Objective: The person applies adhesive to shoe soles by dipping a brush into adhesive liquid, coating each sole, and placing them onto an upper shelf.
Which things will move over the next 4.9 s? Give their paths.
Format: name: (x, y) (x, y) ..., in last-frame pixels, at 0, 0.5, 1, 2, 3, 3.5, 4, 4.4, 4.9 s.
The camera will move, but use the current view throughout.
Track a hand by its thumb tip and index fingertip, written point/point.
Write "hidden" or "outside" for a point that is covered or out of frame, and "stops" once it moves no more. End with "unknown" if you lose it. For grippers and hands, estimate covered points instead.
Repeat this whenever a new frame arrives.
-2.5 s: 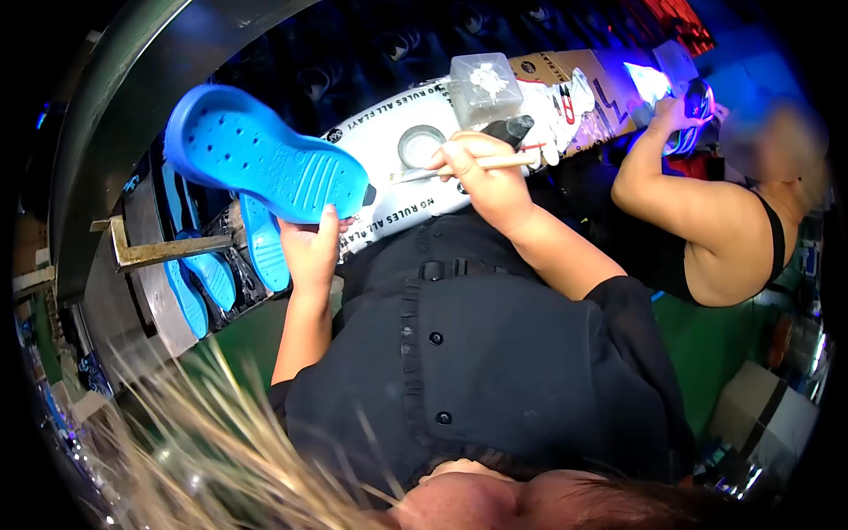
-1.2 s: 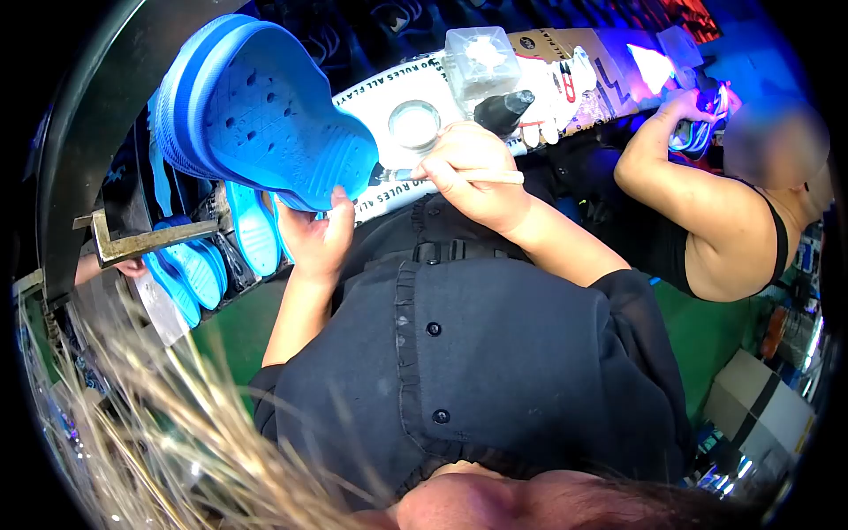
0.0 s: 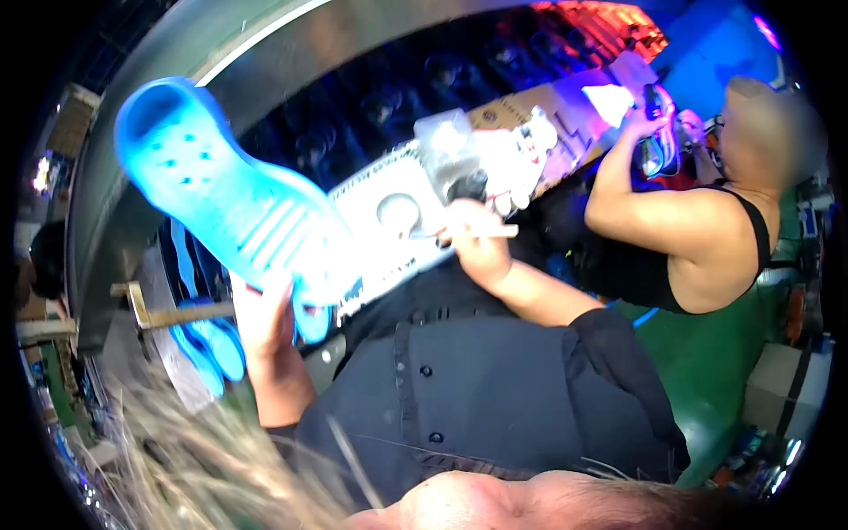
wooden-handled brush: (464, 232) (474, 236) (450, 234) (437, 241) (418, 256) (410, 266) (402, 274) (401, 273) (411, 266)
stack of blue shoe soles: (236, 192) outside hidden hidden hidden hidden hidden hidden hidden
stack of blue shoe soles: (313, 322) (313, 322) (313, 322) (268, 308) (268, 269) (270, 263) (272, 279) (264, 280) (263, 264)
left hand: (286, 277)/(259, 227) outside (290, 294)/(275, 278) (291, 308)/(303, 306) (333, 277)/(314, 260) (337, 278)/(317, 262) (341, 277)/(314, 260) (338, 276)/(314, 262) (334, 275)/(313, 263)
right hand: (449, 220)/(443, 229) (466, 220)/(454, 234) (437, 220)/(430, 239) (421, 227)/(415, 243) (396, 255)/(397, 255) (387, 268)/(391, 265) (384, 274)/(388, 272) (382, 272)/(387, 271) (391, 264)/(395, 265)

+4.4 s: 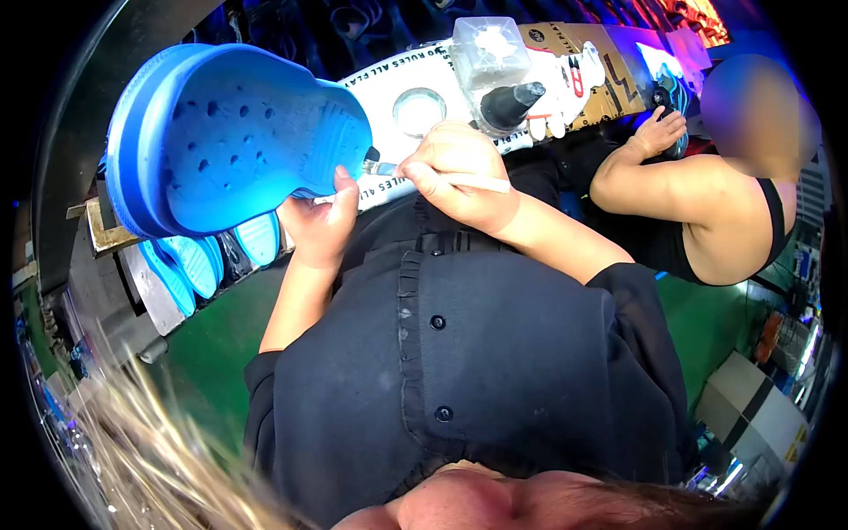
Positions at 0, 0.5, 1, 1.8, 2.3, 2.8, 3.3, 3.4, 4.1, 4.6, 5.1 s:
wooden-handled brush: (437, 176) (450, 170) (521, 146) (513, 141) (489, 109) (450, 107) (474, 106) (483, 107) (453, 161) (454, 154) (443, 165)
stack of blue shoe soles: (241, 143) (246, 109) (243, 80) hidden hidden hidden hidden hidden hidden hidden hidden
stack of blue shoe soles: (258, 238) (258, 238) (258, 238) (258, 238) (257, 187) (299, 175) (272, 135) (263, 123) (270, 88) (266, 93) (260, 105)
left hand: (345, 173)/(316, 153) (340, 171)/(314, 154) (290, 197)/(272, 115) (257, 149)/(242, 131) (246, 229)/(237, 224) (291, 215)/(295, 200) (306, 179)/(303, 169) (309, 172)/(295, 160) (342, 170)/(320, 150) (338, 172)/(316, 154) (343, 175)/(327, 162)
right hand: (413, 171)/(417, 171) (425, 163)/(427, 165) (503, 123)/(486, 137) (502, 122)/(482, 138) (467, 98)/(461, 105) (421, 108)/(425, 110) (460, 91)/(447, 101) (475, 85)/(453, 100) (430, 151)/(427, 158) (431, 147)/(425, 149) (414, 165)/(420, 161)

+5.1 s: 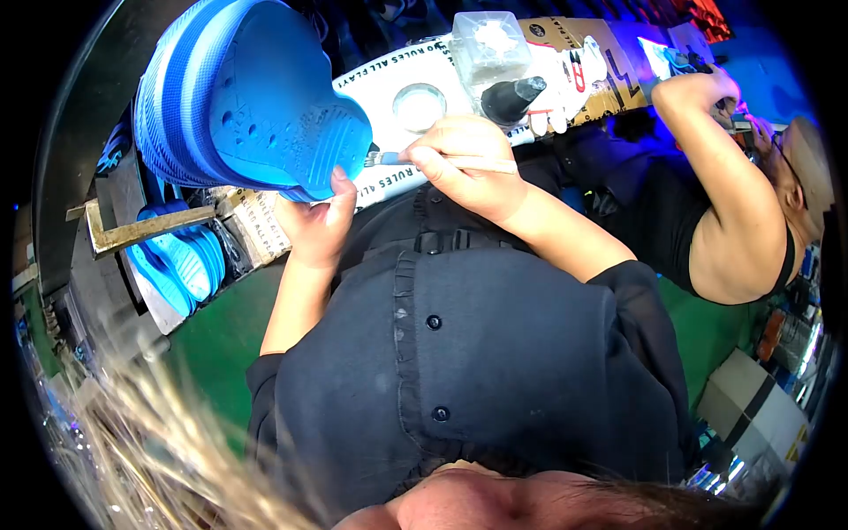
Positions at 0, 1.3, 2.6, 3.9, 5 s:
wooden-handled brush: (441, 162) (525, 120) (523, 128) (432, 137) (460, 143)
stack of blue shoe soles: (254, 103) (274, 131) hidden hidden hidden
stack of blue shoe soles: (188, 258) (188, 258) (188, 258) (263, 262) (198, 180)
stack of blue shoe soles: hidden hidden hidden (286, 259) (282, 197)
left hand: (341, 172)/(325, 159) (310, 192)/(288, 159) outside (271, 318)/(266, 291) (281, 192)/(243, 178)
right hand: (412, 162)/(419, 158) (527, 96)/(497, 104) (526, 108)/(504, 120) (422, 116)/(411, 136) (435, 125)/(418, 141)

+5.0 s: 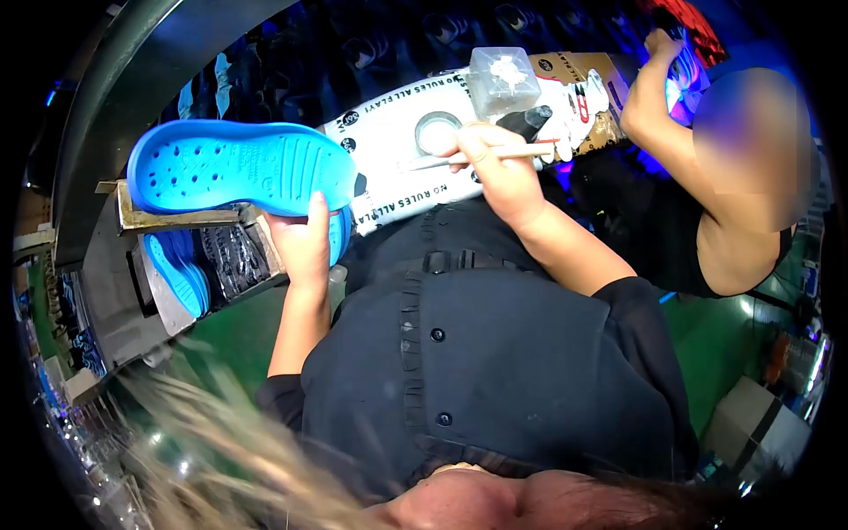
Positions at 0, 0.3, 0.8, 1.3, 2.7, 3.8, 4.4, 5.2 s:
wooden-handled brush: (480, 155) (442, 182) (443, 182) (436, 186) (512, 157) (465, 155) (446, 157) (476, 157)
stack of blue shoe soles: (242, 170) (256, 146) (270, 125) (273, 126) outside hidden hidden hidden
stack of blue shoe soles: (178, 270) (178, 270) (178, 270) (178, 270) (178, 270) (178, 270) (244, 311) (223, 216)
stack of blue shoe soles: hidden hidden hidden hidden hidden hidden (247, 324) (267, 220)
left hand: (315, 194)/(280, 178) (340, 192)/(305, 172) (348, 192)/(321, 168) (353, 190)/(328, 169) outside (188, 294)/(196, 292) (254, 354)/(248, 336) (241, 255)/(246, 253)
right hand: (459, 138)/(443, 154) (421, 172)/(417, 176) (423, 176)/(423, 178) (415, 185)/(418, 185) (505, 139)/(489, 154) (453, 139)/(440, 155) (434, 141)/(424, 160) (462, 140)/(451, 157)

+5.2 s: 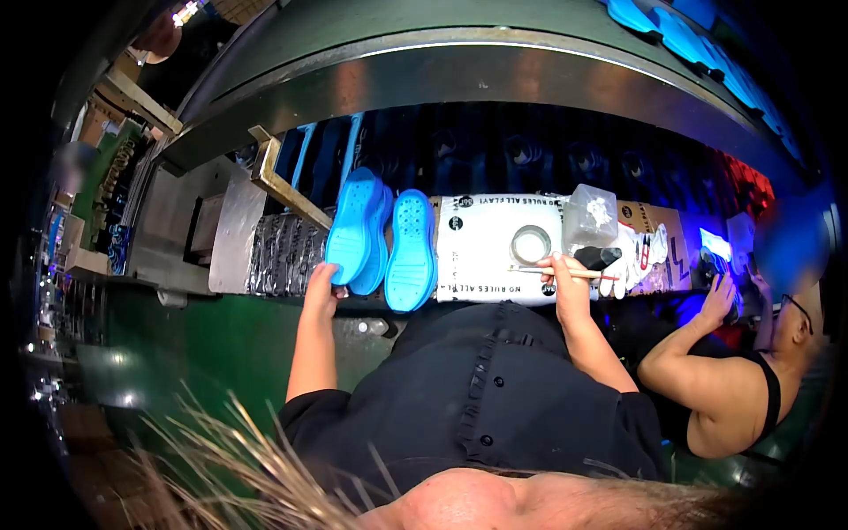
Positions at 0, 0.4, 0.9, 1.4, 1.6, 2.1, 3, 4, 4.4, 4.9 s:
wooden-handled brush: (559, 272) (562, 271) (544, 283) (534, 287) (540, 282) (536, 284) (553, 287) (585, 283) (587, 279) (579, 256)
stack of blue shoe soles: (354, 225) (367, 211) (438, 189) (439, 187) (438, 185) (434, 186) (413, 185) (606, 18) (617, 19) hidden
left hand: (335, 264)/(338, 264) (392, 260)/(382, 243) (455, 261)/(443, 238) (458, 260)/(446, 238) (458, 263)/(446, 240) (464, 263)/(455, 243) (461, 258)/(451, 238) (603, 20)/(603, 29) (483, 197)/(481, 179) (391, 265)/(381, 253)
right hand: (555, 256)/(541, 265) (560, 256)/(545, 264) (530, 272)/(525, 275) (522, 276)/(520, 278) (524, 274)/(525, 276) (521, 278)/(523, 279) (538, 276)/(532, 279) (588, 269)/(572, 276) (586, 262)/(569, 270) (572, 244)/(564, 248)

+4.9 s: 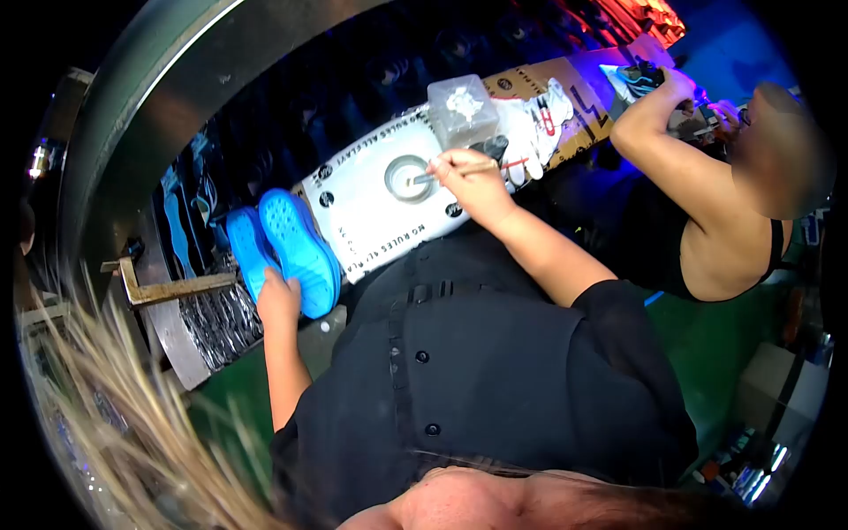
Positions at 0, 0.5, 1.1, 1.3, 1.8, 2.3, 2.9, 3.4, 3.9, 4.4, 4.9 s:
wooden-handled brush: (453, 172) (425, 172) (458, 168) (463, 181) (413, 233) (412, 228) (415, 228) (409, 225) (417, 231) (480, 200) (488, 206)
stack of blue shoe soles: (299, 252) (296, 248) (285, 226) (254, 220) (257, 216) (255, 214) (259, 224) (262, 235) (263, 236) (221, 199) outside
left hand: (288, 283)/(274, 277) (298, 282)/(302, 270) (313, 260)/(305, 242) (322, 243)/(299, 228) (334, 248)/(312, 233) (331, 250)/(309, 236) (338, 250)/(318, 235) (338, 245)/(324, 230) (342, 246)/(323, 231) (286, 257)/(251, 214) outside
right hand: (436, 165)/(432, 172) (404, 176)/(410, 177) (446, 156)/(437, 163) (449, 163)/(431, 174) (394, 230)/(394, 233) (394, 227)/(394, 229) (394, 223)/(394, 228) (390, 220)/(390, 225) (396, 227)/(398, 231) (469, 186)/(458, 199) (484, 188)/(468, 202)

